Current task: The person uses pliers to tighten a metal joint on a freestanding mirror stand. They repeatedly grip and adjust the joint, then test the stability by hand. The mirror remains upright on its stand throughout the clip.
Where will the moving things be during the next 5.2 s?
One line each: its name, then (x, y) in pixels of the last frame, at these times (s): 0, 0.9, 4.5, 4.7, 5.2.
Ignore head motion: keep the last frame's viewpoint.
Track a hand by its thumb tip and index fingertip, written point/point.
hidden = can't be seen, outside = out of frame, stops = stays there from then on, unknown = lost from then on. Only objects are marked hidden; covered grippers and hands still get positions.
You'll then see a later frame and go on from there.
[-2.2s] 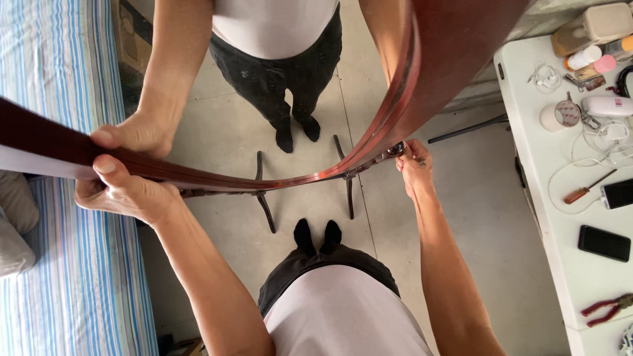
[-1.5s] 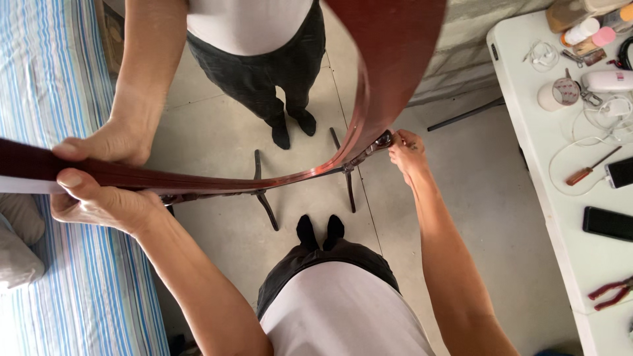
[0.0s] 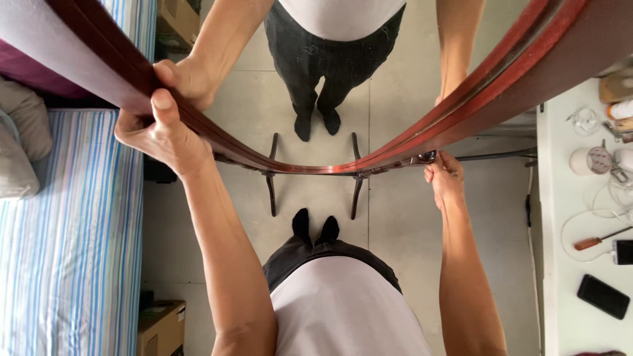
left hand: (162, 93)/(168, 102) (151, 90)/(153, 96) (228, 146)/(236, 152) (232, 146)/(240, 151) (231, 137)/(242, 154)

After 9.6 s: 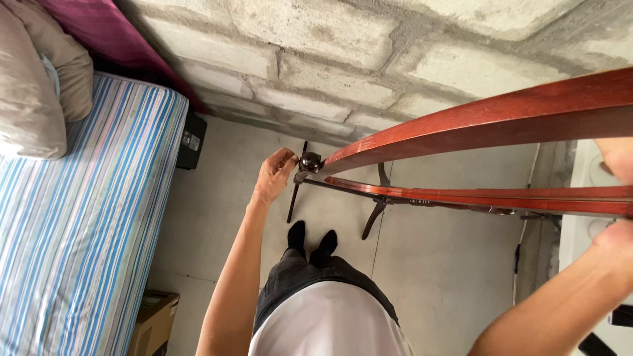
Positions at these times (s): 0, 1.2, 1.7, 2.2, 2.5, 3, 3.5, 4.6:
oval mirror with red wooden frame: hidden hidden hidden hidden hidden (560, 142) (538, 139) (538, 140)
small metal pivot knob: (297, 160) (297, 153) (293, 156) (296, 164) (294, 166) (290, 166) stops
left hand: (294, 159)/(295, 162) (297, 152)/(297, 159) (292, 150)/(292, 167) (292, 162)/(296, 168) (294, 165)/(298, 170) (291, 167)/(294, 170) stops

